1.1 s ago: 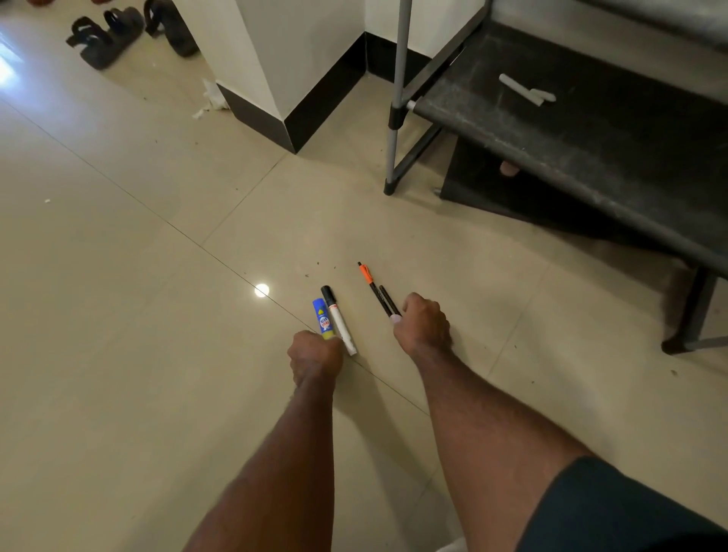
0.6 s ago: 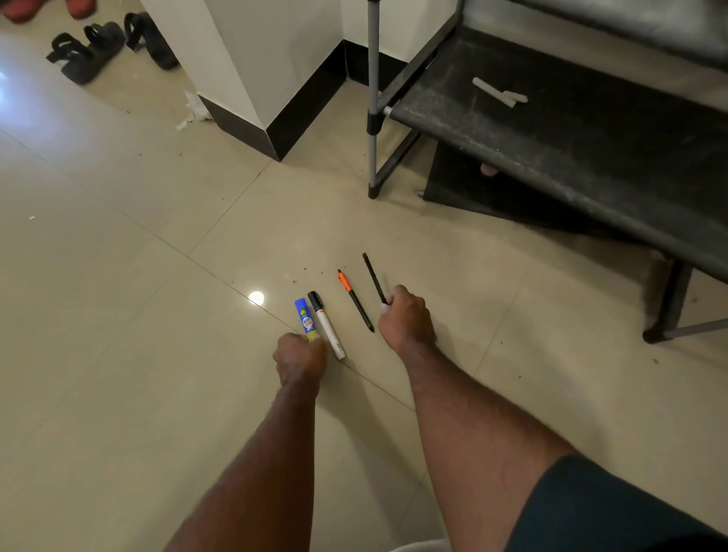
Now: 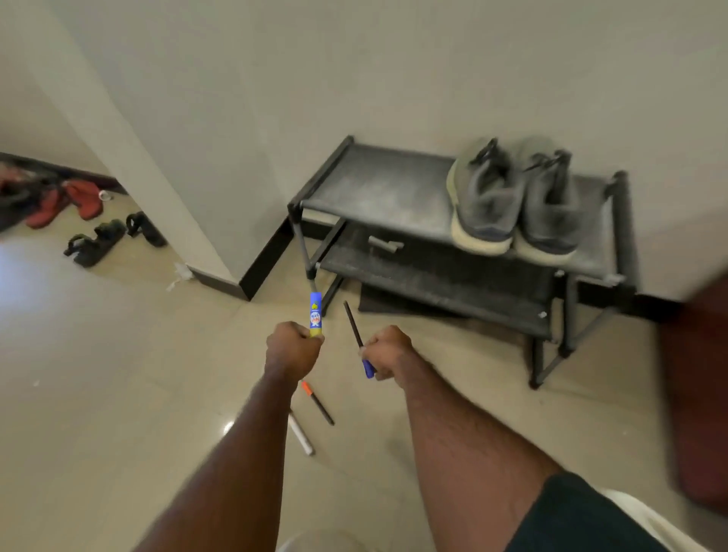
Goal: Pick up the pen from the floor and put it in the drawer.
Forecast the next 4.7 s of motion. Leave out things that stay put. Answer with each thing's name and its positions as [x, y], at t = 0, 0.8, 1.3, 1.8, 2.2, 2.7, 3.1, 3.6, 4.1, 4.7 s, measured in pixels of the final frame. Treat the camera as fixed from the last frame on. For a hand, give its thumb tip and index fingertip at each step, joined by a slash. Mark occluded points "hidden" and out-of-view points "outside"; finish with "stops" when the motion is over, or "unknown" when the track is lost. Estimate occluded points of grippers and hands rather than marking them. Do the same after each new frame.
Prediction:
blue and yellow glue stick: [316, 315] outside outside outside outside stops
black pen with blue cap: [358, 339] hidden outside outside hidden hidden hidden hidden hidden hidden
white marker with black cap: [298, 430] [298, 430] [298, 430] [298, 430] [298, 430] [298, 430] [298, 430] [298, 430] [296, 417] [367, 307]
orange and black pen: [317, 402] [317, 402] [317, 402] [317, 402] [317, 402] [317, 402] [317, 402] [317, 402] [316, 397] [392, 316]
left hand: [321, 336]/[311, 339] outside outside outside outside [526, 282]/[508, 305] [303, 384]/[291, 397] [302, 427]/[283, 445] [309, 443]/[295, 446] [377, 342]/[366, 351]

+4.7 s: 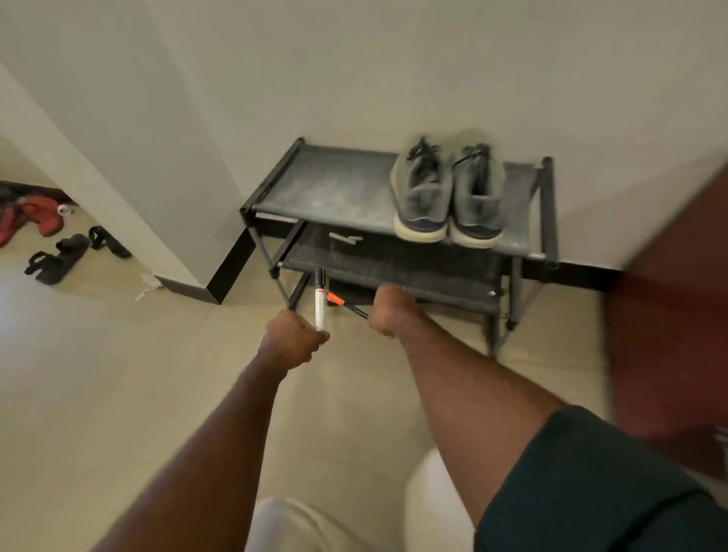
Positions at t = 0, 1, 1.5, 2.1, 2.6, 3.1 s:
white marker with black cap: [320, 302] outside outside outside hidden hidden
orange and black pen: [350, 307] outside outside outside hidden hidden
left hand: [332, 334]/[321, 342] outside outside outside outside outside
right hand: [385, 318]/[387, 310] outside outside outside outside outside

